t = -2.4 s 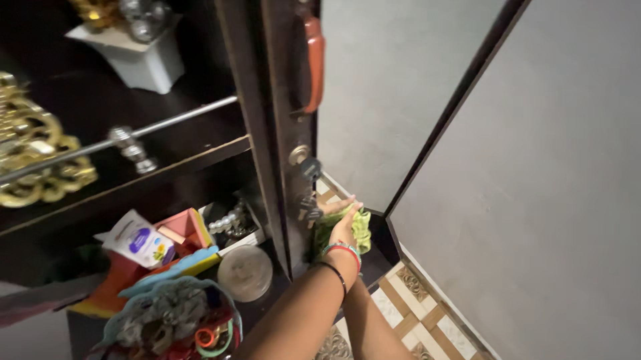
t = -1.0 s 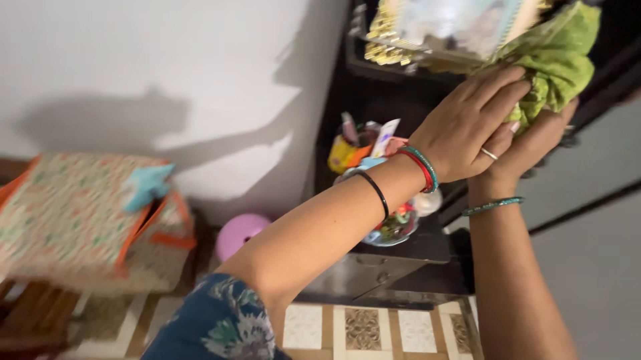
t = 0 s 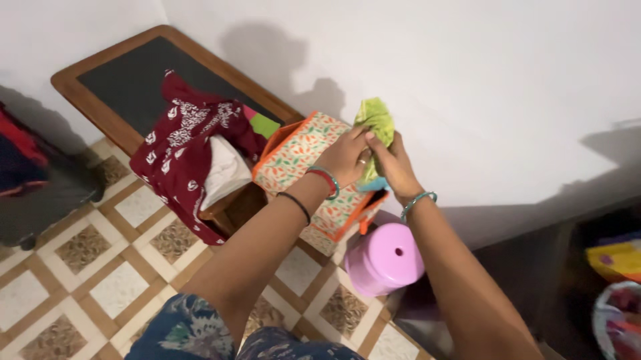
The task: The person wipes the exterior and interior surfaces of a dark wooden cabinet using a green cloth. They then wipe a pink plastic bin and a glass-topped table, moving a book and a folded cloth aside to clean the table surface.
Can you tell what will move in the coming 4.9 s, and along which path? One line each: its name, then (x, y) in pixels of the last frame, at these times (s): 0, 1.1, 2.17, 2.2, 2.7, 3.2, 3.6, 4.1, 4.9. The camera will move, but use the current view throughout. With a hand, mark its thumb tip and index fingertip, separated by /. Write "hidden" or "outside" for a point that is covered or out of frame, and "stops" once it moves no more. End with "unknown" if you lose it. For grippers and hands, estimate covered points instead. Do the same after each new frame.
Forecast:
green patterned cloth: (375, 125) (359, 115) stops
maroon garment with white embroidery: (190, 145) (190, 145) (238, 135) (238, 135) (232, 141) (215, 149) (178, 140) (144, 119) (173, 131)
left hand: (367, 153)/(372, 131) (308, 146)/(311, 140) (249, 160)/(250, 157) (249, 159)/(249, 157) (230, 153)/(235, 155) (199, 145)/(203, 150) (137, 124)/(142, 131) (103, 125)/(87, 96) (138, 80)/(139, 77)
right hand: (374, 136)/(381, 130) (315, 128)/(319, 126) (258, 149)/(264, 157) (258, 149)/(265, 157) (238, 144)/(233, 150) (232, 127)/(240, 132) (193, 98)/(187, 94) (81, 46)/(78, 47) (201, 102)/(205, 95)

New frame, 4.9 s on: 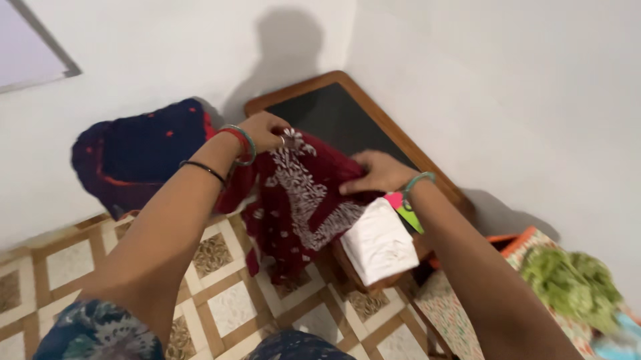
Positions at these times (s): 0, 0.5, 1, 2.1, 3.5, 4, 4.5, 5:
green patterned cloth: (571, 283) (571, 283) (571, 283) (571, 283) outside outside (494, 173) (402, 139)
maroon garment with white embroidery: (301, 200) (325, 174) (395, 209) (601, 285) (558, 297) (603, 293) stops
left hand: (289, 145)/(288, 137) (297, 86)/(298, 81) (412, 131)/(414, 131) (634, 244)/(627, 239) (635, 252)/(600, 214) outside (511, 100)/(500, 108) (381, 121)/(356, 97)
right hand: (347, 190)/(349, 177) (380, 182)/(386, 178) (414, 174)/(420, 161) outside outside outside (558, 131)/(540, 148) (446, 105)/(431, 113)

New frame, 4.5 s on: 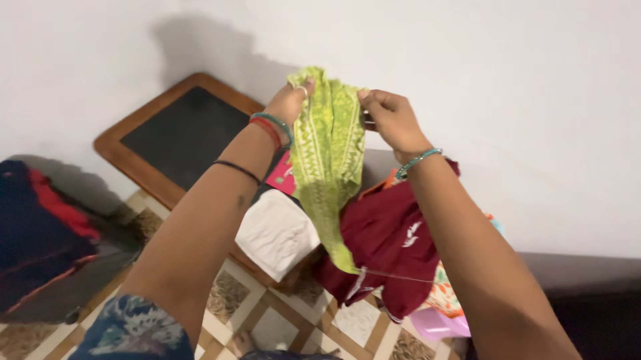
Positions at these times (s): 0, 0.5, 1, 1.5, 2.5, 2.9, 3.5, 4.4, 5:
green patterned cloth: (327, 150) (265, 146) (259, 191) (265, 172) (284, 207) (298, 222) (332, 195) (305, 160) (306, 150)
left hand: (319, 75)/(324, 84) (229, 133)/(196, 118) (200, 150)/(192, 155) (216, 149)/(218, 136) (254, 230)/(252, 209) (275, 226)/(275, 208) (314, 203)/(314, 187) (291, 164)/(291, 148) (292, 151)/(290, 137)
right hand: (361, 92)/(358, 112) (270, 99)/(263, 111) (284, 121)/(298, 117) (288, 145)/(287, 138) (289, 228)/(291, 215) (278, 223)/(281, 204) (317, 202)/(319, 184) (293, 164)/(296, 148) (294, 152)/(295, 139)

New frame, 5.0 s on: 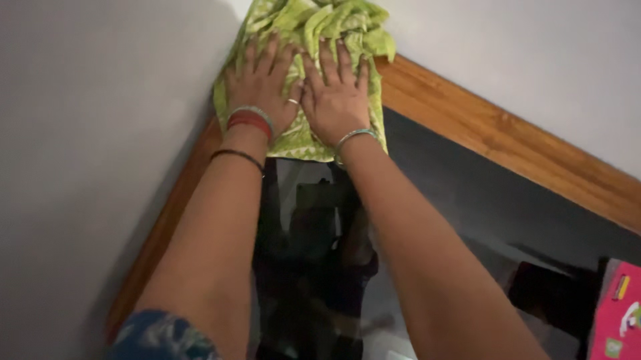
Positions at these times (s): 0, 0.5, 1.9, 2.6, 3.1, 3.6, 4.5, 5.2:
green patterned cloth: (302, 65) (195, 187) (267, 248) (275, 127) (379, 131) (412, 199) (242, 269) (282, 271)
pink and green book: (621, 315) (621, 315) (621, 315) (621, 315) (621, 315) (621, 315) (621, 315) (428, 227)
left hand: (295, 86)/(287, 46) (169, 217)/(139, 188) (279, 279)/(260, 249) (272, 146)/(261, 115) (375, 138)/(374, 107) (394, 233)/(402, 201) (250, 308)/(235, 272) (390, 226)/(363, 198)
right hand: (302, 88)/(302, 52) (171, 218)/(154, 185) (285, 287)/(274, 257) (281, 148)/(276, 118) (385, 145)/(396, 113) (402, 240)/(425, 214) (261, 321)/(261, 289) (451, 238)/(482, 232)

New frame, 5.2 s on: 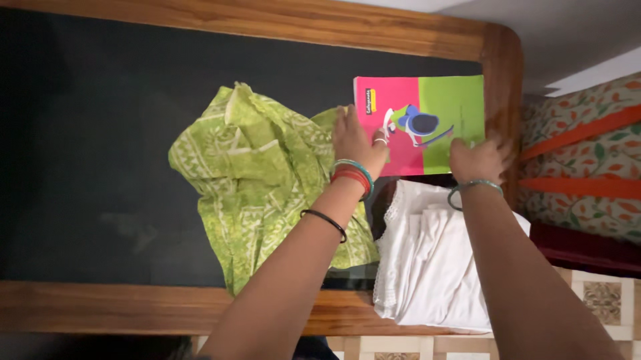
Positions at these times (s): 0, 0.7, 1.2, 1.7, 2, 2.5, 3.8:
green patterned cloth: (265, 185) (265, 185) (265, 185) (265, 185) (265, 185) (388, 237) (405, 151)
pink and green book: (420, 124) (453, 97) (329, 91) (247, 137) (256, 141) stops
left hand: (381, 131)/(350, 106) (359, 111)/(339, 99) (287, 103)/(284, 89) (214, 130)/(201, 109) (289, 164)/(288, 146) (376, 243)/(349, 201) (386, 164)/(372, 128)
right hand: (456, 140)/(491, 129) (508, 119)/(511, 106) (365, 133)/(376, 119) (296, 191)/(298, 173) (355, 191)/(358, 176) (340, 278)/(358, 234) (380, 182)/(396, 153)

